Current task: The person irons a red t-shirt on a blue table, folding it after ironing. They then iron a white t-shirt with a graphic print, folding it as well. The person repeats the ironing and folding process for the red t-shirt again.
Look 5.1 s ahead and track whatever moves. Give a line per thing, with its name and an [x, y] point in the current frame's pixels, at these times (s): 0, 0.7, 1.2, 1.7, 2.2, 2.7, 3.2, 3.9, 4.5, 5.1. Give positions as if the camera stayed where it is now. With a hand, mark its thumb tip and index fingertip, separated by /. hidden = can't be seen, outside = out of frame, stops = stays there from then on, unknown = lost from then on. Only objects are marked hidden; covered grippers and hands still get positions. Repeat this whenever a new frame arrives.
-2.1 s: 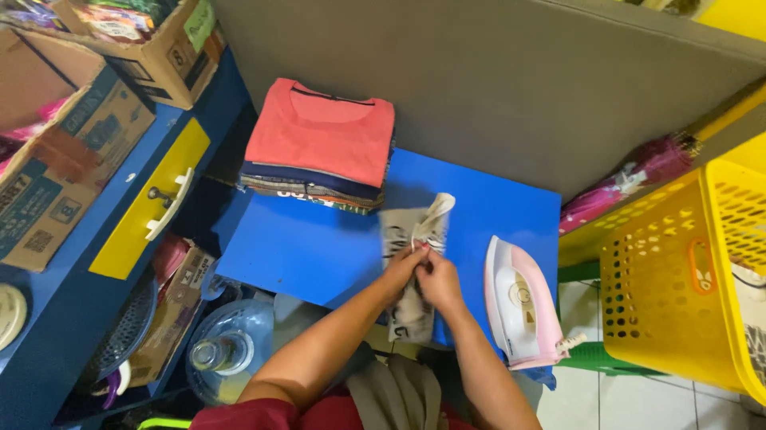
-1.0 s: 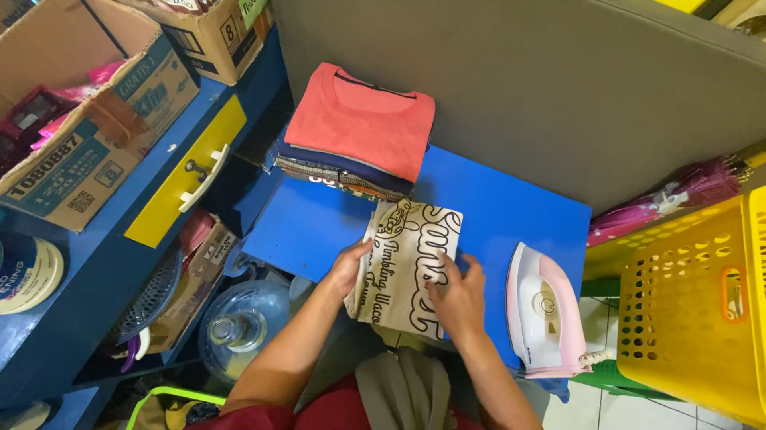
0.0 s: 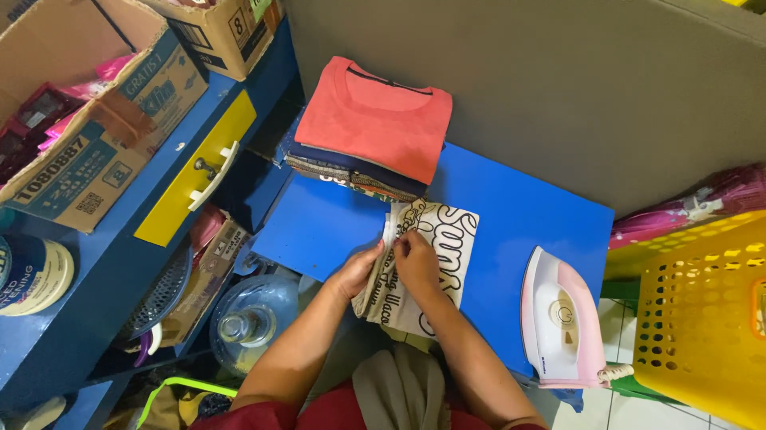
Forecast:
white printed t-shirt: [419, 269] [449, 278] [444, 274] [445, 274] [438, 270] [439, 268] [447, 277] [442, 275] stops
pink and white iron: [563, 320] [563, 320] [557, 312] [565, 269] [575, 268] [575, 268] [572, 268] [523, 288] [499, 252] [500, 295]
left hand: [386, 239]/[396, 244] [387, 261]/[384, 221] [461, 280]/[475, 257] [478, 314]/[482, 271] [476, 309]/[479, 266] [475, 310]/[479, 275] [474, 302]/[479, 267] [445, 268]/[445, 238] stops
right hand: [400, 243]/[401, 242] [533, 295]/[541, 276] [549, 305]/[584, 281] [575, 252]/[597, 237] [524, 291]/[530, 276] [500, 283]/[508, 279] [575, 268]/[603, 245] [539, 290]/[559, 276] [510, 242]/[524, 238] [511, 289]/[528, 281]

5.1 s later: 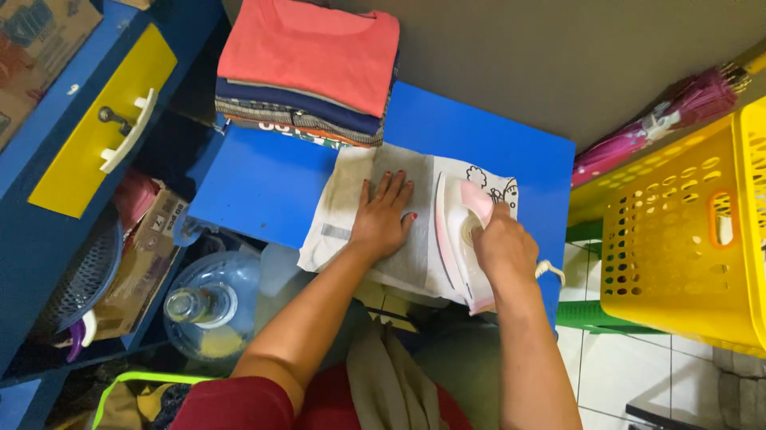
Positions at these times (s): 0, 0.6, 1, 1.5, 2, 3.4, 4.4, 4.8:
pink and white iron: [469, 239] [493, 236] [517, 214] [446, 231] [415, 221] [429, 217] [526, 206] [542, 184]
left hand: [413, 216]/[410, 184] [413, 218]/[410, 185] [414, 219]/[411, 186] [388, 230]/[383, 195] [365, 223]/[363, 194] [401, 244]/[393, 201] [430, 217]/[426, 181] [428, 216]/[427, 179]
right hand: [479, 229]/[496, 221] [510, 229]/[522, 223] [536, 208]/[549, 197] [465, 228]/[469, 207] [432, 219]/[436, 200] [447, 215]/[450, 196] [547, 197]/[562, 188] [573, 165]/[576, 161]

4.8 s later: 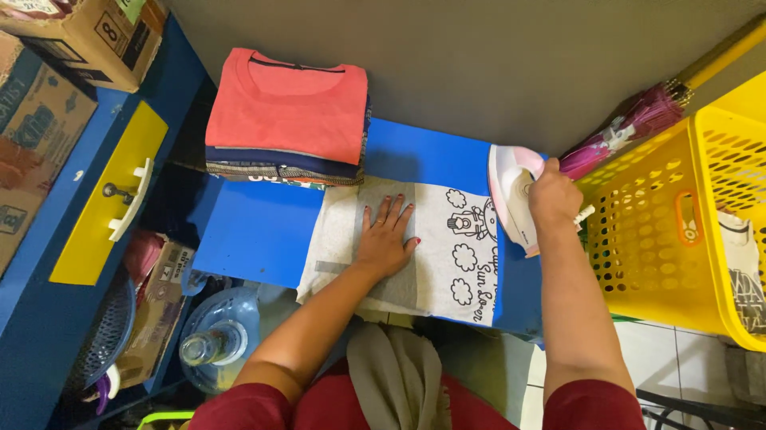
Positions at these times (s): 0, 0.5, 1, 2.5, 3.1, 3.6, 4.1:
left hand: [416, 240]/[411, 206] [414, 251]/[414, 220] [416, 270]/[417, 240] [383, 213]/[366, 188] [398, 197]/[410, 183] [412, 231]/[414, 202] [404, 250]/[408, 218]
right hand: [545, 178]/[547, 173] [487, 264]/[510, 256] [471, 267]/[471, 251] [395, 288]/[396, 257] [395, 288]/[397, 255] [394, 288]/[398, 255] [446, 233]/[458, 236]

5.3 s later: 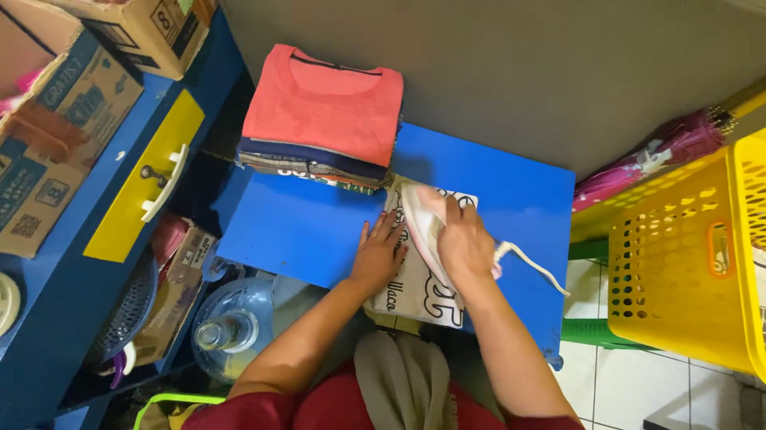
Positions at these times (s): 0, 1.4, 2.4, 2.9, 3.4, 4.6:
white printed t-shirt: [419, 253] [422, 250] [423, 246] [422, 245] [441, 243] [431, 238]
pink and white iron: [436, 233] [429, 305] [509, 246] [521, 249] stops
left hand: [404, 248]/[403, 226] [420, 230]/[435, 211] [443, 261]/[440, 228] [441, 231]/[456, 206] [442, 188]/[453, 171] [443, 239]/[451, 211]
right hand: [445, 229]/[451, 199] [451, 318]/[434, 283] [520, 244]/[540, 218] [450, 274]/[468, 262] [467, 275]/[479, 251] [445, 252]/[459, 231]

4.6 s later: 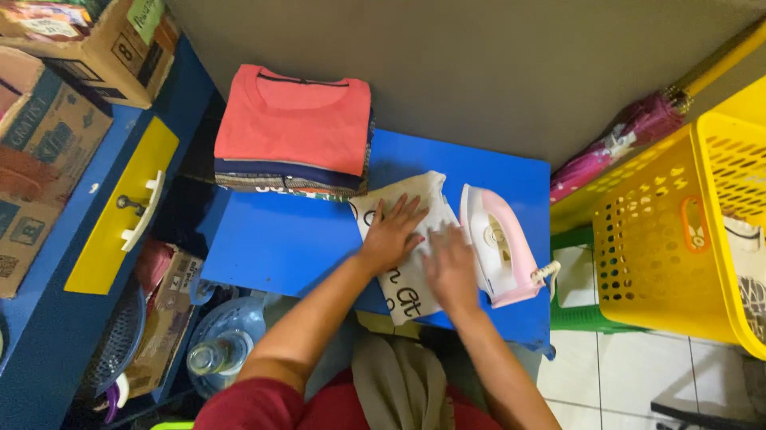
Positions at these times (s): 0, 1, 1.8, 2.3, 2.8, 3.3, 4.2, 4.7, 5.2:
white printed t-shirt: [410, 242] [367, 247] [348, 257] [369, 249] [370, 249] [383, 248] [397, 250] [396, 235] [417, 145]
pink and white iron: [499, 245] [414, 242] [401, 245] [444, 225] [426, 292] [476, 263] [513, 260] stops
left hand: [423, 242]/[428, 214] [387, 258]/[379, 221] [369, 250]/[350, 220] [391, 252]/[381, 223] [378, 249]/[373, 218] [423, 278]/[419, 244] [416, 218]/[409, 189] [404, 186]/[399, 175] [411, 166]/[403, 135]
right hand: [425, 255]/[436, 233] [426, 242]/[437, 219] [415, 241]/[419, 216] [460, 219]/[472, 204] [436, 289]/[445, 261] [491, 269]/[506, 246] [452, 293]/[470, 273] [457, 252]/[457, 225] [445, 179]/[459, 160]

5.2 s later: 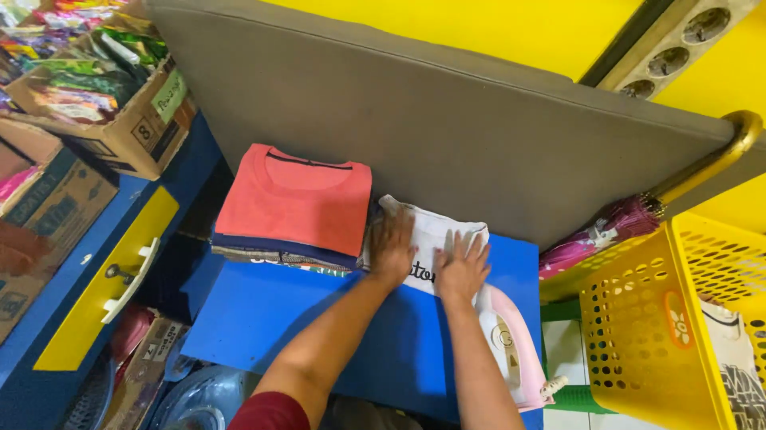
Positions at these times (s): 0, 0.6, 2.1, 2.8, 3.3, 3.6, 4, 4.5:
white printed t-shirt: [427, 248] [429, 229] [386, 310] stops
red t-shirt: [296, 199] [296, 199] [293, 207] [275, 211] [340, 251] [387, 342] [382, 340] [376, 349]
left hand: [411, 240]/[405, 210] [417, 252]/[404, 226] [376, 276]/[381, 273] [349, 235]/[341, 207] [330, 218]/[328, 213] [382, 276]/[386, 274] [363, 298]/[377, 304] [373, 311]/[371, 308]
right hand: [443, 252]/[457, 234] [428, 252]/[446, 235] [374, 228]/[379, 226] [367, 206]/[369, 209] [385, 282]/[369, 242] [419, 389]/[380, 366] [396, 385]/[390, 371] [377, 309]/[384, 306]

